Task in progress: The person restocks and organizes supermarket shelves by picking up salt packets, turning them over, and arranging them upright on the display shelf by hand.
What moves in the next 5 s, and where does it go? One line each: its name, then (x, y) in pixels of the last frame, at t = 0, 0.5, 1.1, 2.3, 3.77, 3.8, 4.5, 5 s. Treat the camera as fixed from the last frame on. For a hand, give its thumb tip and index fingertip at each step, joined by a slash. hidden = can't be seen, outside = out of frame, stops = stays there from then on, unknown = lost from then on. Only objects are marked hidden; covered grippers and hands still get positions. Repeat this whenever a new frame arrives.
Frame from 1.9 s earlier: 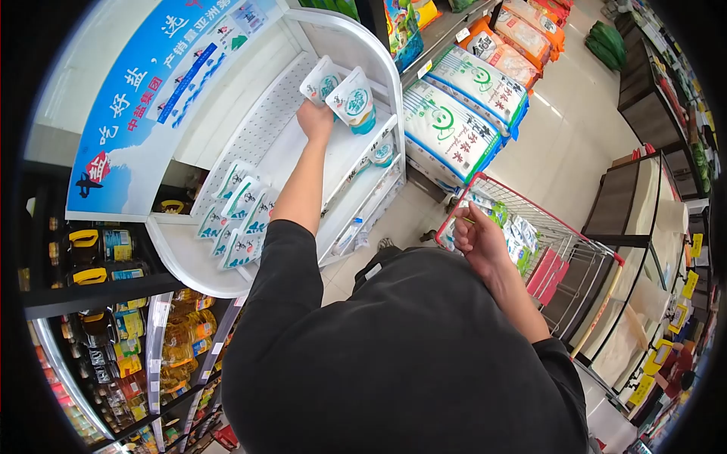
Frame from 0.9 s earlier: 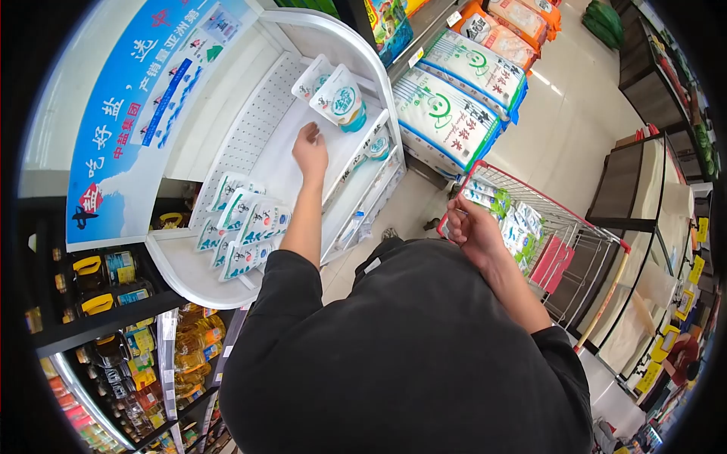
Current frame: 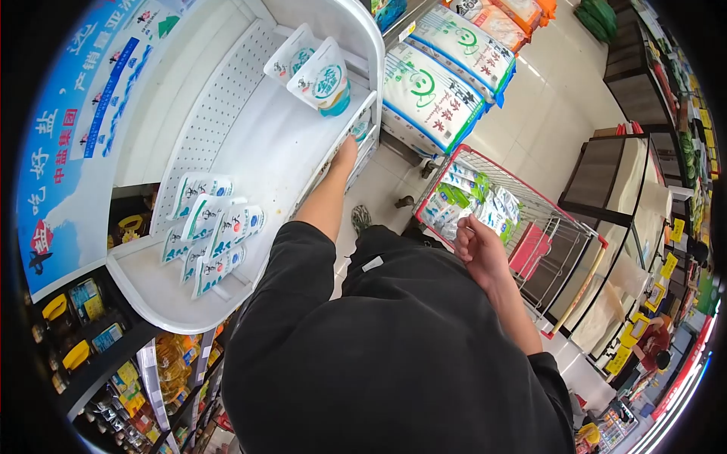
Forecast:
white and teal lake salt pouch: (360, 128) (362, 142) (431, 209) (441, 220) (266, 110) (266, 110) (259, 118) (259, 118)
left hand: (356, 136)/(349, 133) (350, 144)/(350, 145) (401, 194)/(405, 188) (435, 249)/(429, 223) (291, 129)/(276, 122) (292, 129)/(276, 122) (313, 183)/(294, 178) (335, 175)/(332, 180)
right hand: (472, 215)/(459, 225) (461, 206)/(449, 217) (431, 227)/(438, 196) (425, 263)/(418, 244) (426, 234)/(419, 225) (426, 235)/(418, 226) (423, 230)/(417, 223) (456, 243)/(460, 253)

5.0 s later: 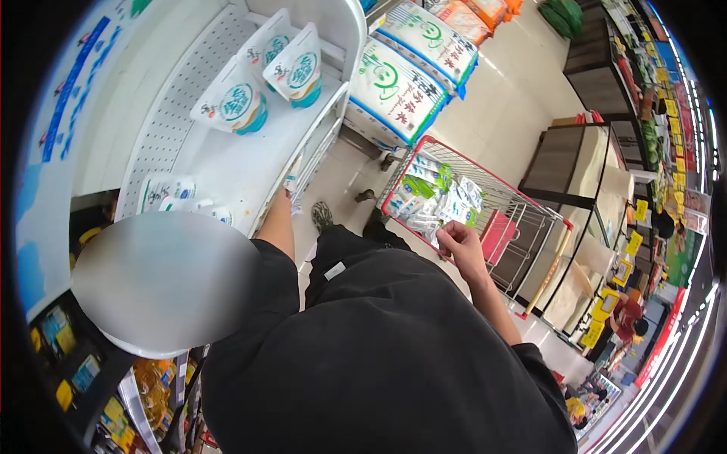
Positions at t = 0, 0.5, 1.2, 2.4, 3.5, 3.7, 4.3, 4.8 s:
white and teal lake salt pouch: (293, 176) (297, 174) (489, 268) (442, 285) (247, 143) (257, 135) (263, 127) (262, 125)
left hand: (298, 172)/(294, 177) (287, 174)/(290, 177) (401, 170)/(382, 167) (360, 153)/(376, 166) (263, 141)/(249, 139) (270, 139)/(254, 136) (279, 146)/(261, 141) (277, 150)/(260, 148)
right hand: (436, 233)/(440, 242) (417, 215)/(419, 219) (413, 235)/(399, 218) (410, 270)/(391, 247) (406, 245)/(401, 222) (405, 247)/(399, 228) stops

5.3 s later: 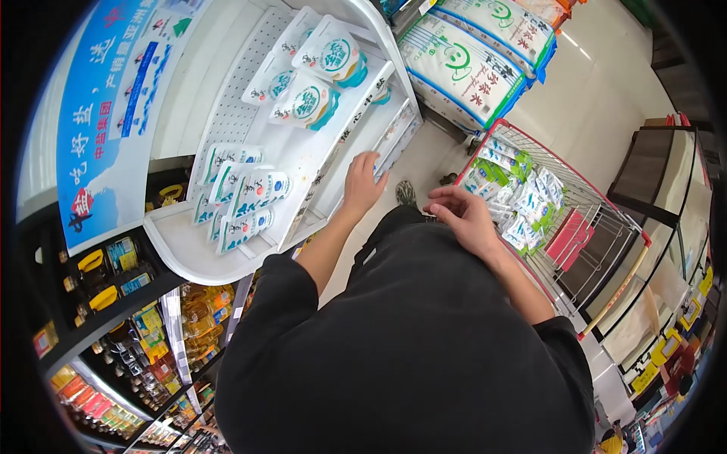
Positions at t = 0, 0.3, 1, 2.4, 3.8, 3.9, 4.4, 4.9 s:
white and teal lake salt pouch: (381, 95) (381, 95) (393, 128) (341, 163) (413, 187) (415, 186) (413, 192) (408, 196)
left hand: (387, 173)/(378, 156) (376, 112)/(360, 117) (394, 125)/(396, 116) (316, 222)/(318, 175) (393, 267)/(424, 189) (394, 268)/(429, 189) (394, 282)/(430, 202) (388, 283)/(423, 207)
right hand: (433, 207)/(431, 196) (460, 197)/(457, 190) (491, 193)/(489, 189) (339, 231)/(350, 198) (403, 281)/(394, 294) (404, 281)/(395, 293) (404, 288)/(395, 300) (399, 292)/(388, 303)

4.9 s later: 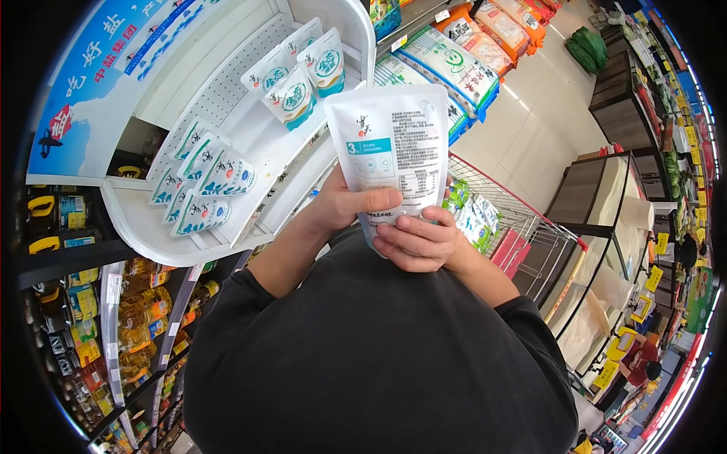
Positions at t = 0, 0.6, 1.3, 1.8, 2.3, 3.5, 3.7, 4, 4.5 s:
left hand: (395, 198)/(418, 147) (388, 200)/(408, 152) (388, 204)/(412, 151) (384, 203)/(401, 154) unknown

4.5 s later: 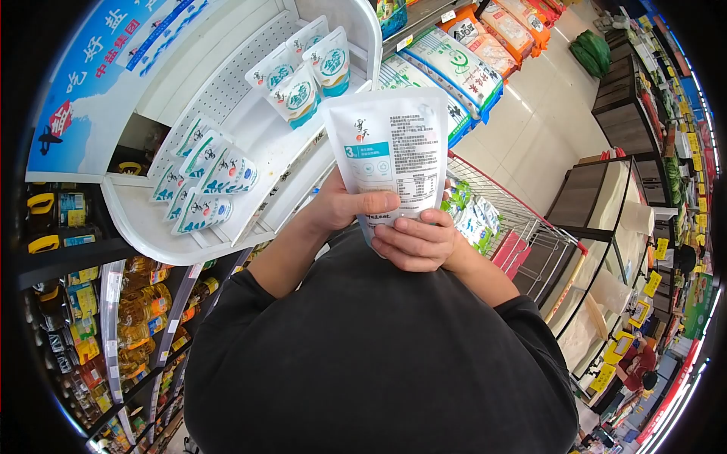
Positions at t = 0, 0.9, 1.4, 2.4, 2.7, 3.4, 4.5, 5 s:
white and teal lake salt pouch: (389, 163) (390, 148) (394, 146) (259, 14) (270, 38) (277, 33) hidden hidden
left hand: (388, 199)/(406, 148) (393, 186)/(400, 133) (369, 145)/(368, 141) outside (261, 33)/(248, 34) (265, 41)/(252, 38) (329, 310)/(322, 311) (328, 301)/(321, 304)

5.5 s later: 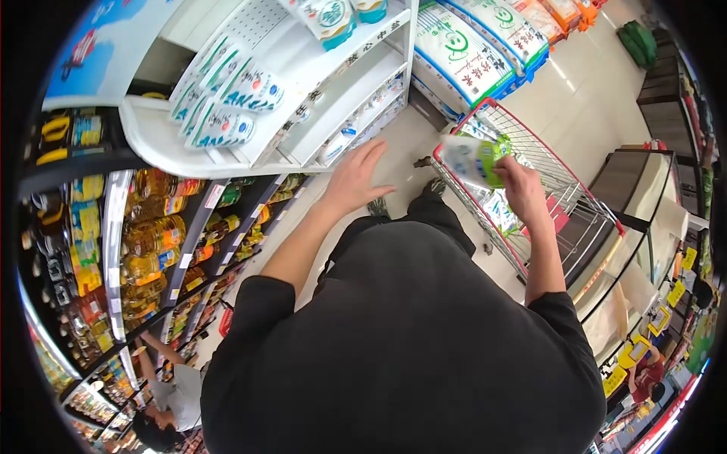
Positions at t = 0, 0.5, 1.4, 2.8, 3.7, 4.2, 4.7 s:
green and white salt pouch: (475, 160) (364, 190) (491, 151) (496, 197) stops
small white salt packet with blue and orange print: hidden hidden hidden (366, 108) (417, 151) (424, 188) (421, 194)
left hand: (392, 179)/(387, 151) (359, 236)/(365, 214) (441, 223)/(435, 212) (364, 120)/(365, 113) (412, 142)/(415, 138) (386, 92)/(376, 90) (379, 95)/(377, 85)
right hand: (500, 172)/(501, 168) (364, 207)/(364, 188) (497, 150)/(496, 149) (451, 198)/(463, 180) (412, 163)/(414, 149) (426, 193)/(427, 191) (423, 200)/(425, 198)

